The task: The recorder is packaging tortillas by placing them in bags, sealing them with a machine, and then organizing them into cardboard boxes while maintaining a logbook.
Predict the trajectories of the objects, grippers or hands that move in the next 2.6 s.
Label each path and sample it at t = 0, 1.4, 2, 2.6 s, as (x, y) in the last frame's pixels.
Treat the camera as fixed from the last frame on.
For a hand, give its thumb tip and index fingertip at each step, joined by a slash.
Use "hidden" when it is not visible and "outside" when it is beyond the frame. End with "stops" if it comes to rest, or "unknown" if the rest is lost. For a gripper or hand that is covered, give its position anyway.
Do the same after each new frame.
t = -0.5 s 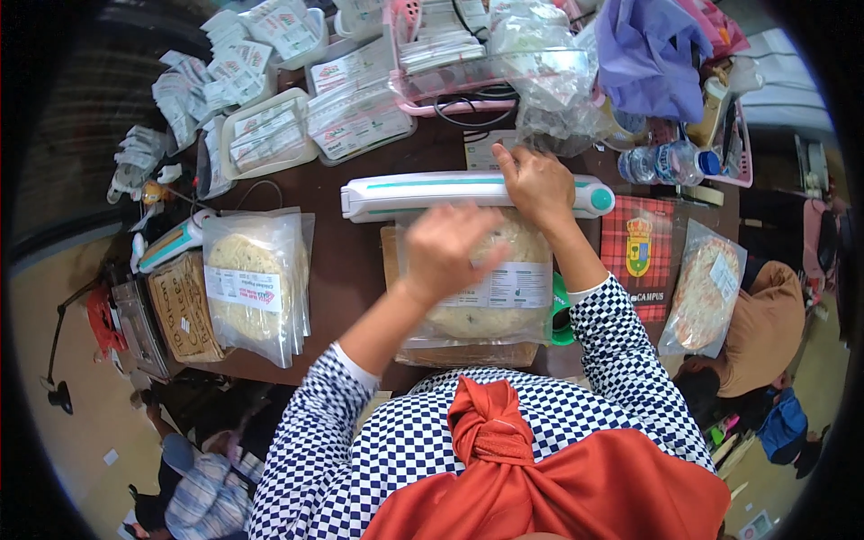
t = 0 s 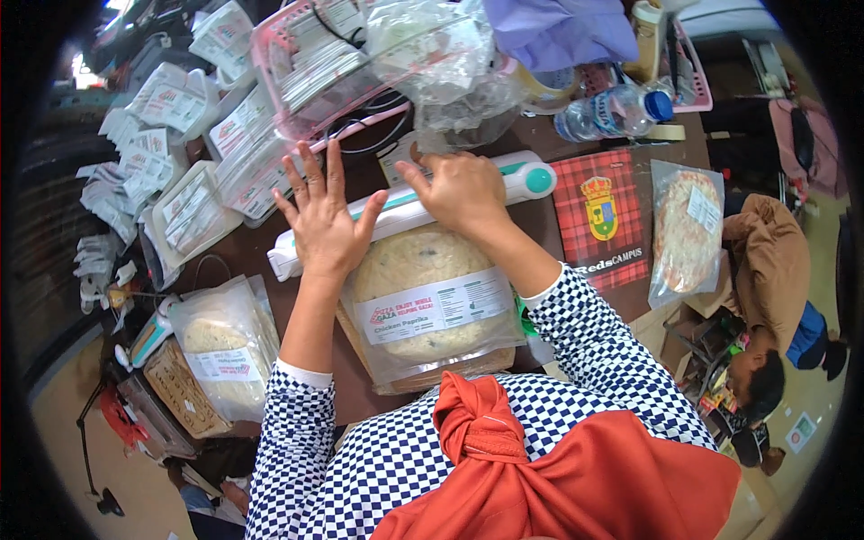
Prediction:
bagged tortilla with white label: (431, 300) (426, 297) (422, 297) (572, 267)
left hand: (386, 194)/(335, 142) (480, 320)/(471, 262) (358, 294)/(315, 283) (513, 291)/(478, 253)
right hand: (405, 171)/(431, 168) (412, 169)/(431, 165) (474, 253)/(489, 222) (605, 251)/(613, 214)

